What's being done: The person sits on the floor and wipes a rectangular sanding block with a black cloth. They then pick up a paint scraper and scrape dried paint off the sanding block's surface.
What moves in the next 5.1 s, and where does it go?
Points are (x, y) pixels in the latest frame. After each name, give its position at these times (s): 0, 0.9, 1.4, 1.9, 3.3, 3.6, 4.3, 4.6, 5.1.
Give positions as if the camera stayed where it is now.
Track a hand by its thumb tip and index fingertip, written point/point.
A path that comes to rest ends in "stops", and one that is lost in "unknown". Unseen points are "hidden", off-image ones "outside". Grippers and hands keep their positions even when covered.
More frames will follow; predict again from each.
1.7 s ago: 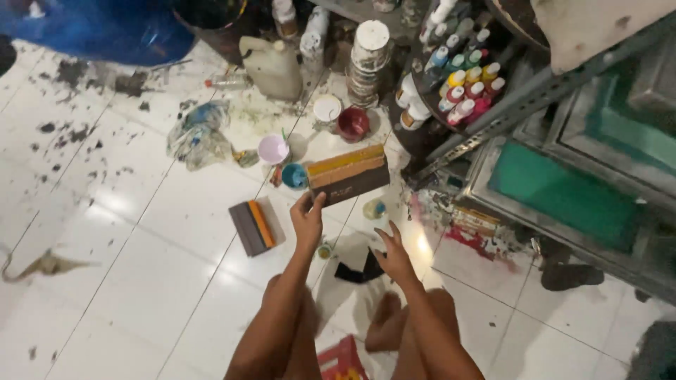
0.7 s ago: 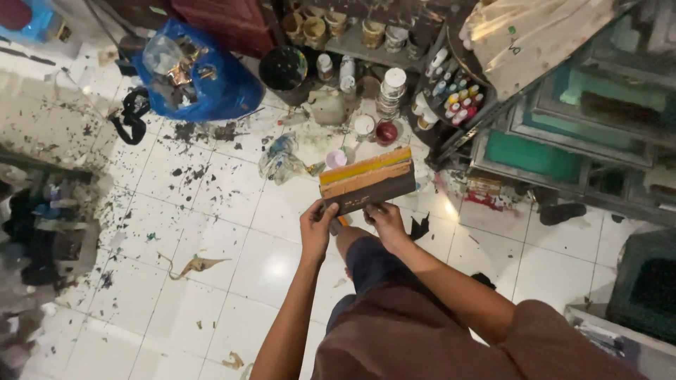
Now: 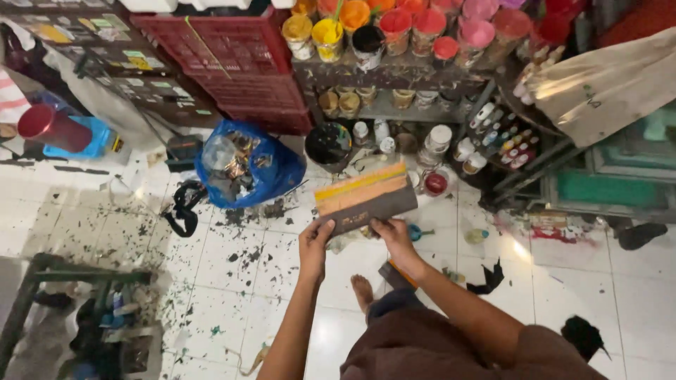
paint-covered rectangular block with yellow strip (squeegee): (365, 198) (237, 143) (280, 120) (309, 103) hidden hidden (293, 99) (296, 105) (295, 123)
orange paint scraper spatula: hidden hidden hidden hidden (341, 117) (342, 118) (348, 108) (371, 105) (373, 118)
left hand: (334, 223)/(336, 223) (209, 157)/(216, 158) (258, 127)/(260, 132) (293, 103)/(294, 103) unknown
right hand: (370, 223)/(371, 234) (322, 254)/(332, 247) (343, 184)/(346, 181) (345, 129)/(348, 129) (348, 122)/(351, 126) (351, 123)/(351, 128) (366, 114)/(367, 111) (389, 124)/(387, 121) (392, 136)/(391, 134)

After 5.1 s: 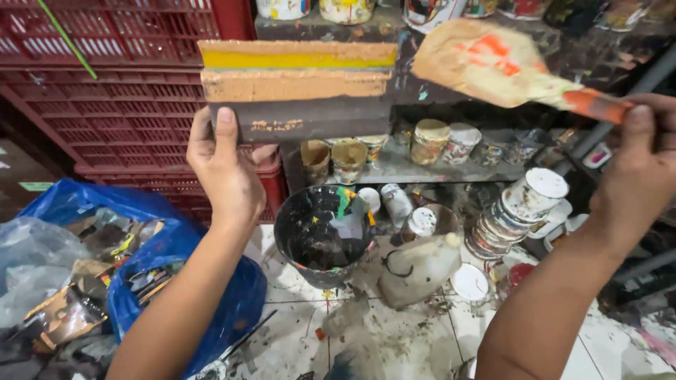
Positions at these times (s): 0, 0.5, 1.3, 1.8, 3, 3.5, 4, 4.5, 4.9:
paint-covered rectangular block with yellow strip (squeegee): (298, 91) (313, 89) (327, 90) (330, 95) (295, 67) (307, 73) (326, 81) (331, 85) (333, 91)
orange paint scraper spatula: (528, 81) (516, 80) (480, 78) (449, 80) (481, 79) (464, 83) (446, 84) (432, 88) (412, 91)
left hand: (222, 109)/(229, 112) (240, 107)/(246, 108) (265, 108)/(267, 104) (278, 116)/(282, 111) (224, 88)/(228, 86) (240, 92)/(242, 87) (274, 102)/(273, 95) (286, 107)/(281, 93) (291, 108)/(286, 93)
right hand: (640, 105)/(629, 105) (624, 95)/(607, 98) (580, 91)/(568, 91) (546, 91)/(538, 91) (574, 89)/(563, 93) (555, 92)/(544, 92) (532, 95)/(522, 93) (515, 94)/(505, 97) (494, 95)/(484, 96)

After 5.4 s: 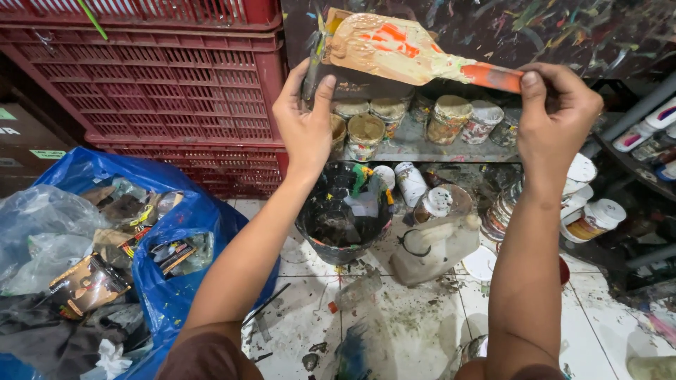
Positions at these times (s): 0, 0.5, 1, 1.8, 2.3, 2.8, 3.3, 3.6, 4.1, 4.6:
paint-covered rectangular block with yellow strip (squeegee): (370, 65) (352, 53) (347, 46) (351, 51) (354, 53) (355, 57) (358, 63) (360, 65) (362, 65) (364, 70)
orange paint scraper spatula: (431, 61) (463, 49) (502, 60) (482, 66) (465, 65) (458, 66) (446, 65) (443, 65) (440, 66) (435, 65)
left hand: (330, 77)/(318, 58) (298, 68)/(294, 61) (287, 62)/(288, 54) (299, 65)/(292, 51) (304, 67)/(298, 52) (311, 69)/(302, 53) (325, 78)/(315, 57) (330, 80)/(316, 57) (335, 81)/(322, 56) (337, 81)/(323, 55)
right hand: (531, 71)/(521, 70) (554, 64)/(541, 68) (597, 72)/(584, 73) (571, 73)/(560, 75) (556, 76)/(540, 76) (549, 75)/(535, 75) (536, 75)/(524, 74) (534, 75)/(523, 73) (529, 74)/(518, 76) (522, 75)/(511, 75)

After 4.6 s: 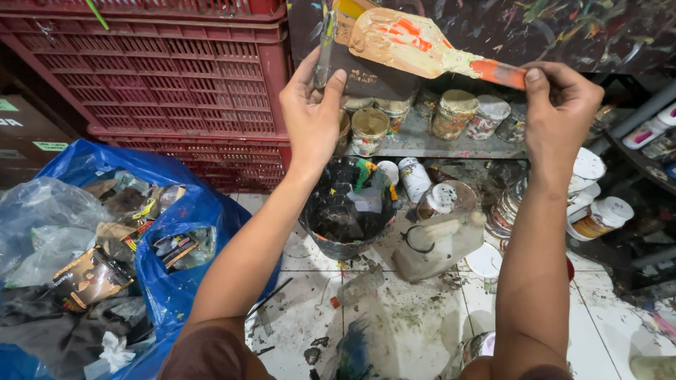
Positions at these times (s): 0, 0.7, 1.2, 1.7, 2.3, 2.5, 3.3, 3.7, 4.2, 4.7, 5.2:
paint-covered rectangular block with yellow strip (squeegee): (370, 61) (369, 62) (371, 65) (346, 71) (317, 112) (309, 107) (304, 102) (303, 100) (302, 86) (305, 40) (320, 37)
orange paint scraper spatula: (443, 57) (436, 56) (432, 54) (462, 55) (393, 130) (371, 129) (363, 146) (362, 146) (372, 144) (518, 39) (522, 32)
left hand: (342, 73)/(328, 45) (344, 73)/(328, 43) (346, 75)/(333, 46) (311, 72)/(304, 51) (296, 99)/(292, 85) (288, 97)/(285, 83) (283, 83)/(281, 71) (273, 77)/(269, 65) (261, 67)/(260, 59) (237, 42)/(226, 28) (247, 34)/(235, 14)
right hand: (534, 68)/(522, 68) (522, 67)/(511, 69) (512, 69)/(503, 71) (510, 87)/(506, 92) (428, 142)/(429, 142) (396, 141)/(392, 137) (403, 164)/(377, 148) (405, 163)/(378, 148) (414, 157)/(404, 149) (573, 74)/(571, 73) (596, 57)/(590, 58)

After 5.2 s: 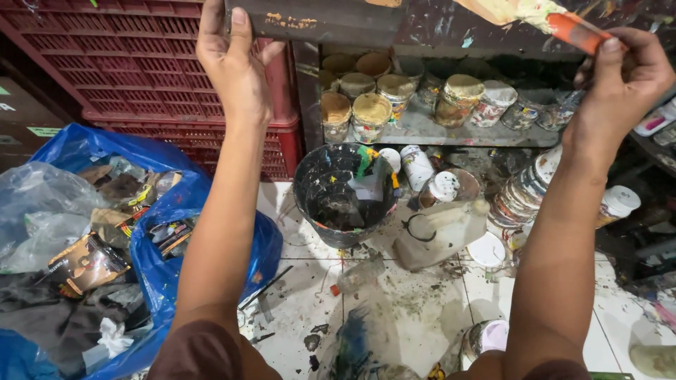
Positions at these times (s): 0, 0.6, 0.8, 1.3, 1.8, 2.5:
paint-covered rectangular block with yellow strip (squeegee): (317, 15) (329, 23) (338, 26) (352, 31) (365, 37) (328, 19)
orange paint scraper spatula: (533, 11) (509, 13) (501, 14) (484, 14) (462, 17) (518, 19)
left hand: (238, 12)/outside (263, 19)/outside (273, 21)/outside (291, 30)/(278, 8) (311, 39)/(295, 13) (245, 13)/outside
right hand: (613, 37)/(607, 38) (586, 37)/(581, 41) (577, 38)/(571, 43) (555, 38)/(553, 43) (544, 39)/(540, 44) (607, 40)/(607, 42)

